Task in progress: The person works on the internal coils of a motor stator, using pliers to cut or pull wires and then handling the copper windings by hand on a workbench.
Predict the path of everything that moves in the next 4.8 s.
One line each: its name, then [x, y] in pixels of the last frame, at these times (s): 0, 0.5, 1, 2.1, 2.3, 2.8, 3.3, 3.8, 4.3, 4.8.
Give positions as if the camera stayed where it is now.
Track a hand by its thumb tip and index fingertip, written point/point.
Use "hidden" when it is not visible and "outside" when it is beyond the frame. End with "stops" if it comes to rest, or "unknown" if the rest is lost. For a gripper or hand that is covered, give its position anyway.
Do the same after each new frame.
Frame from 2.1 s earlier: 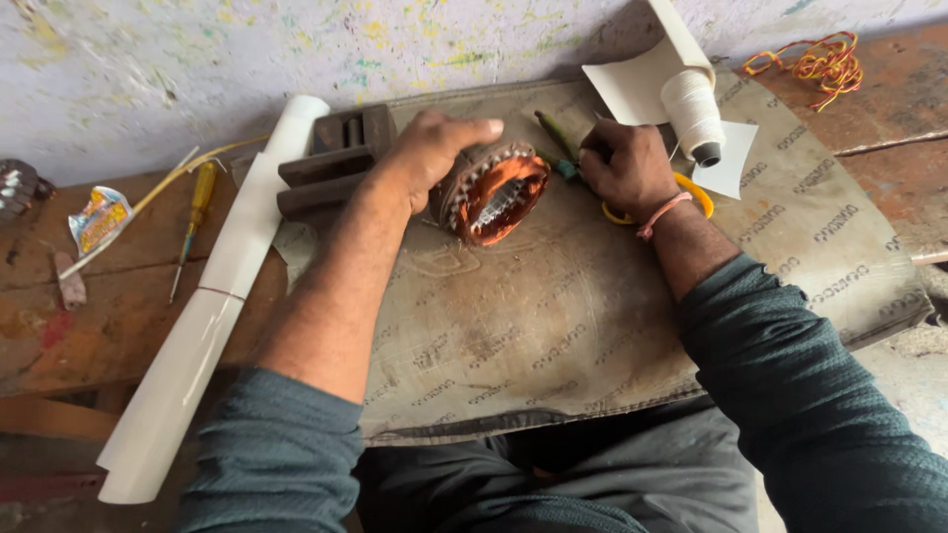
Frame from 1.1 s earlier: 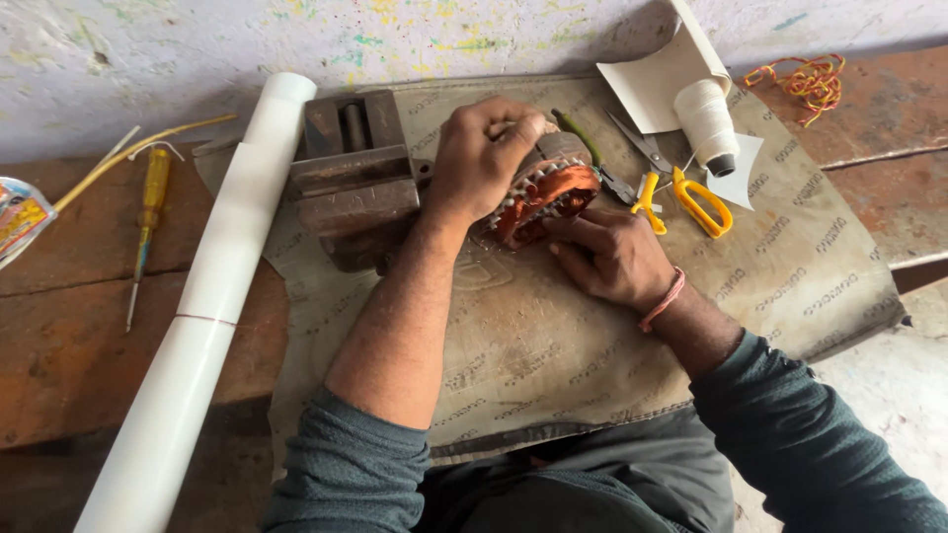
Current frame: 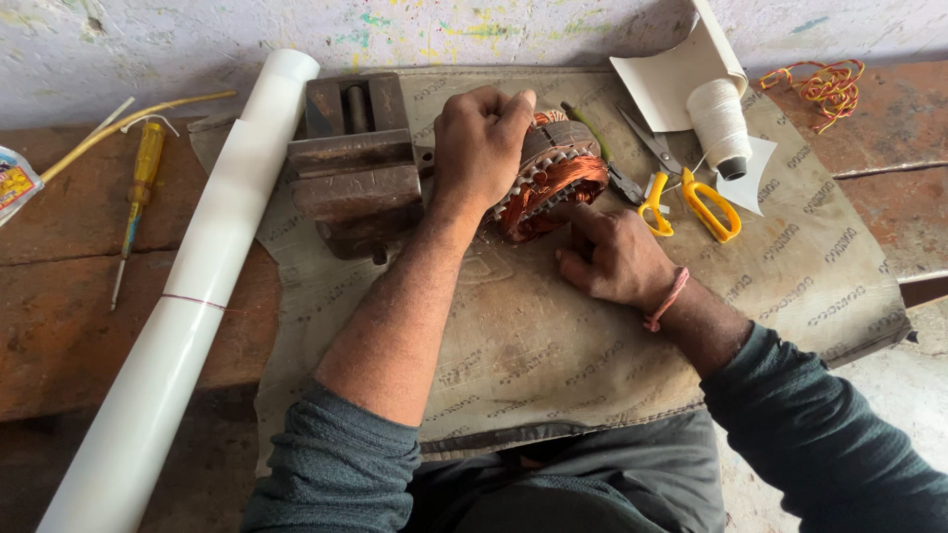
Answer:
left hand: [528, 95]/[516, 137] [543, 150]/[538, 124] [531, 152]/[514, 134] [529, 152]/[522, 147] [526, 152]/[524, 148] [529, 154]/[526, 153] [521, 144]/[528, 161] stops
right hand: [567, 257]/[550, 213] [563, 240]/[555, 219] [566, 236]/[560, 214] [569, 237]/[560, 214] [570, 238]/[561, 214] [570, 236]/[560, 215] [562, 216]/[560, 206] [558, 216]/[552, 206] [552, 214]/[546, 202] [550, 212]/[544, 201]

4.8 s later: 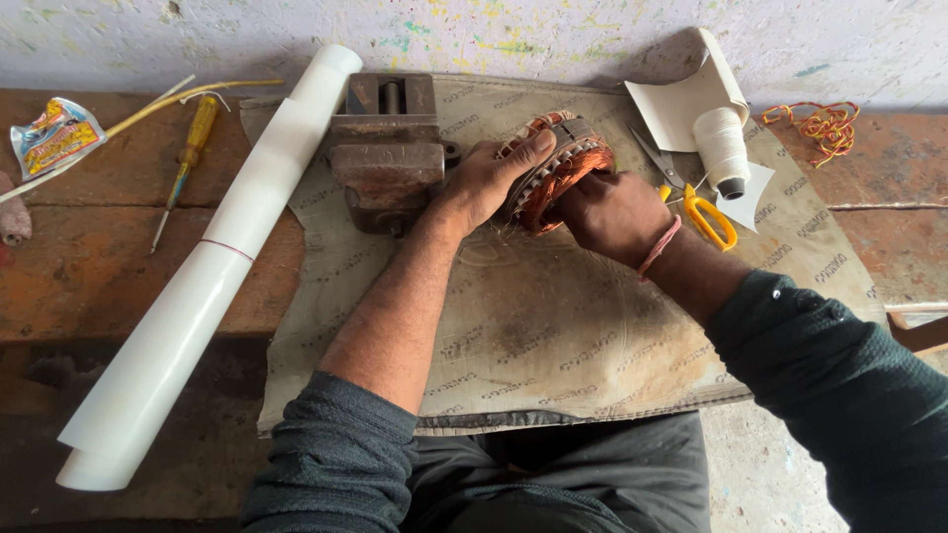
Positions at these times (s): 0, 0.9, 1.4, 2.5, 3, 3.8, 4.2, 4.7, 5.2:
right hand: [566, 210]/[561, 199] [564, 209]/[563, 201] [560, 204]/[558, 195] [554, 204]/[554, 179] [555, 210]/[555, 193] [593, 232]/[570, 206] [592, 234]/[564, 201] stops

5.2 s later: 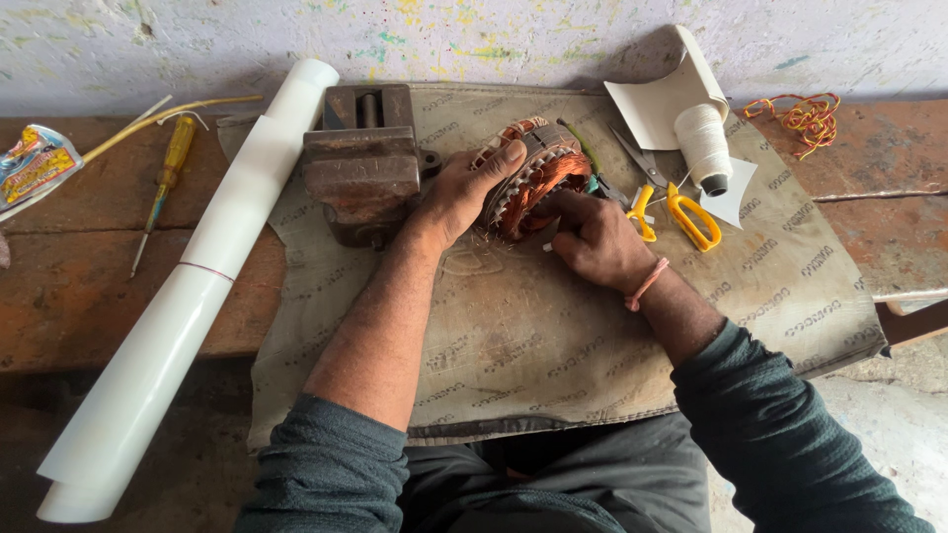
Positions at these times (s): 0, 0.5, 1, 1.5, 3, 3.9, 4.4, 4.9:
motor stator with copper windings: [533, 178] [532, 176] [531, 181] [528, 178] [529, 175] [535, 179] [529, 183] [571, 189]
small white insulation strip: [548, 246] [577, 207] [544, 213] [537, 216] hidden hidden [609, 197] [629, 195]
left hand: [516, 151]/[527, 168] [511, 148]/[522, 161] [509, 153]/[522, 160] [509, 153]/[520, 156] [509, 150]/[523, 157] [516, 148]/[518, 164] [520, 142]/[489, 127] [573, 160]/[557, 153]
right hand: [564, 238]/[538, 212] [590, 210]/[585, 201] [555, 221]/[558, 212] [550, 220]/[555, 216] [544, 203]/[549, 197] [557, 247]/[541, 210] [611, 202]/[614, 195] [623, 199]/[628, 184]

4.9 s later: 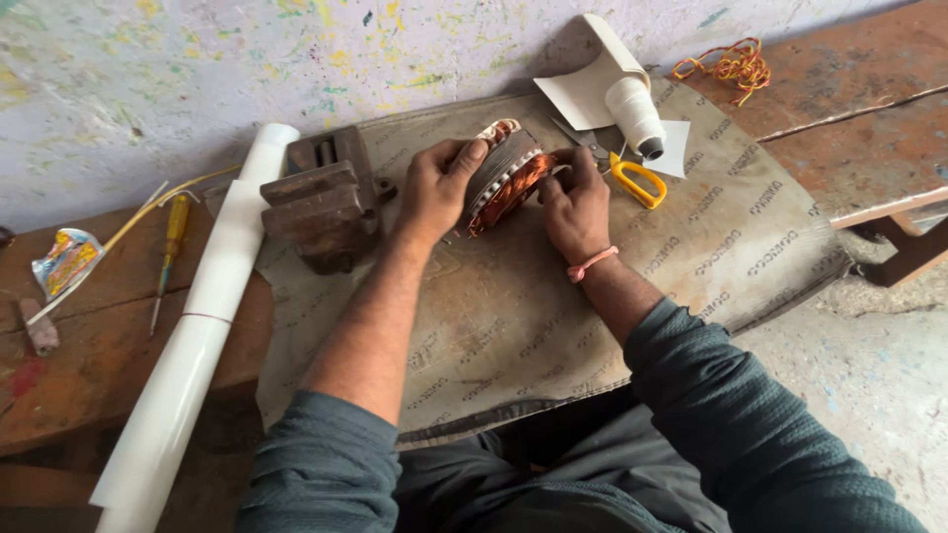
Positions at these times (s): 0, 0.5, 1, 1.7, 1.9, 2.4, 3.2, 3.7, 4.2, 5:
motor stator with copper windings: [501, 178] [477, 183] [480, 181] [484, 182] [485, 181] [473, 185] [475, 185] [477, 187] [480, 182] [483, 181]
small white insulation strip: [560, 170] [546, 168] [540, 172] hidden hidden hidden hidden hidden hidden hidden
left hand: [487, 152]/[486, 149] [458, 87]/[430, 143] [487, 93]/[461, 147] [491, 99]/[457, 125] [489, 101]/[457, 130] [468, 111]/[452, 155] [465, 114]/[447, 164] [470, 115]/[452, 160] [479, 112]/[455, 159] [488, 107]/[453, 132]
right hand: [556, 175]/[557, 160] [551, 177]/[541, 163] [549, 185]/[543, 184] [509, 194]/[528, 187] [514, 191]/[528, 185] [498, 204]/[516, 189] [488, 232]/[476, 210] [490, 241]/[481, 214] [502, 237]/[487, 208] [504, 224]/[503, 203]

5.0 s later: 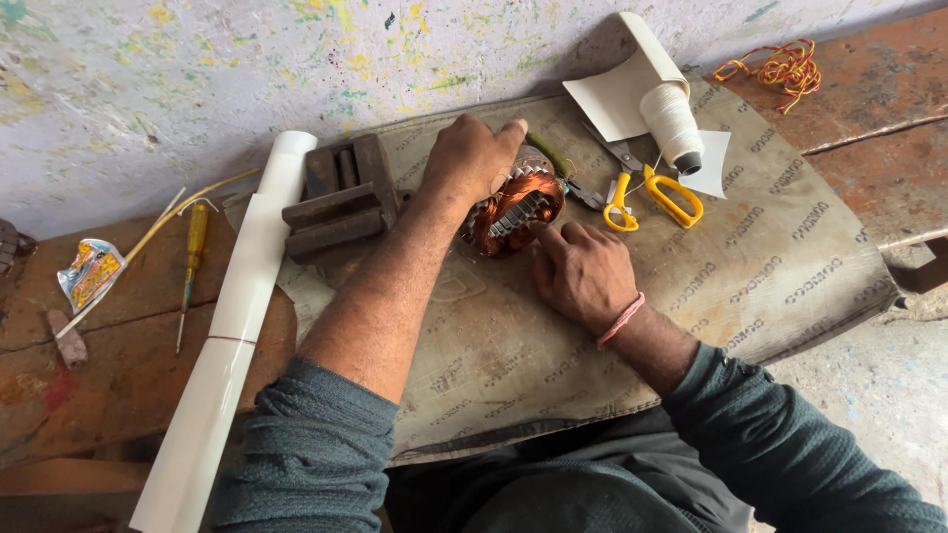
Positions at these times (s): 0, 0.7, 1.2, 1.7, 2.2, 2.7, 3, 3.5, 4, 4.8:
motor stator with copper windings: [512, 200] [507, 194] [522, 211] [506, 180] [488, 163] [496, 174] [502, 178] [511, 177] [502, 181] [510, 177]
left hand: [521, 123]/[481, 145] [507, 110]/[477, 147] [424, 159]/[487, 163] [430, 158]/[474, 151] [416, 152]/[439, 148] [436, 143]/[454, 153] [437, 147]/[456, 155] [465, 183]/[456, 150] [538, 245]/[523, 211] [524, 217]/[513, 201]
right hand: [536, 251]/[536, 228] [553, 236]/[563, 217] [559, 242]/[563, 193] [537, 200]/[554, 129] [516, 144]/[510, 96] [551, 91]/[514, 104] [523, 104]/[497, 140] [525, 106]/[502, 143] [517, 111]/[504, 152] [523, 105]/[509, 145]

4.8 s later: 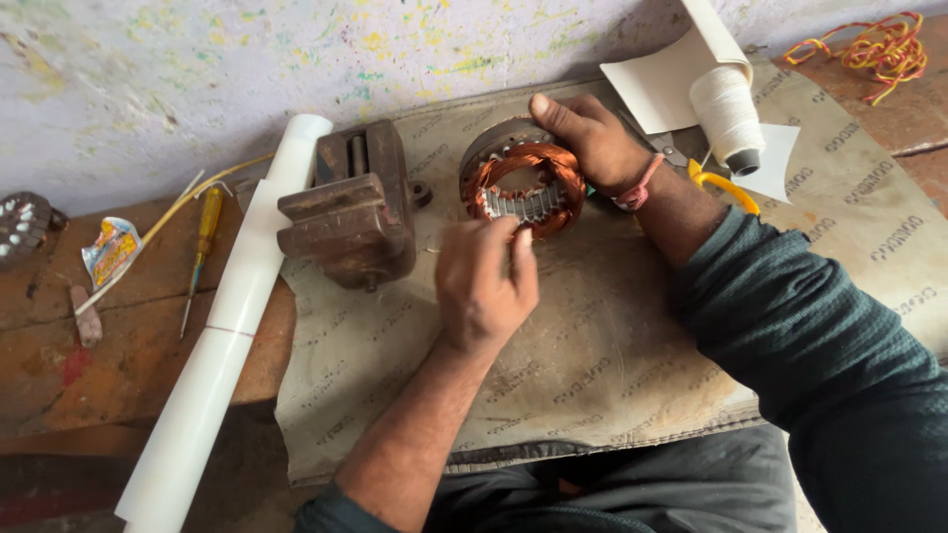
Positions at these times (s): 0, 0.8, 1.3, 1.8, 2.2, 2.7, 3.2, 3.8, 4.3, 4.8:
left hand: [526, 232]/[512, 213] [486, 204]/[452, 158] [495, 224]/[462, 179] [497, 223]/[468, 186] [501, 226]/[461, 182] [509, 229]/[455, 172] [518, 223]/[454, 167] [516, 249]/[473, 212] [554, 265]/[537, 197] [552, 253]/[535, 212]
right hand: [536, 98]/[523, 143] [536, 101]/[519, 144] [525, 141]/[519, 161] [525, 141]/[524, 164] [526, 139]/[525, 164] [529, 129]/[530, 161] [525, 129]/[527, 162] [531, 119]/[530, 154] stops

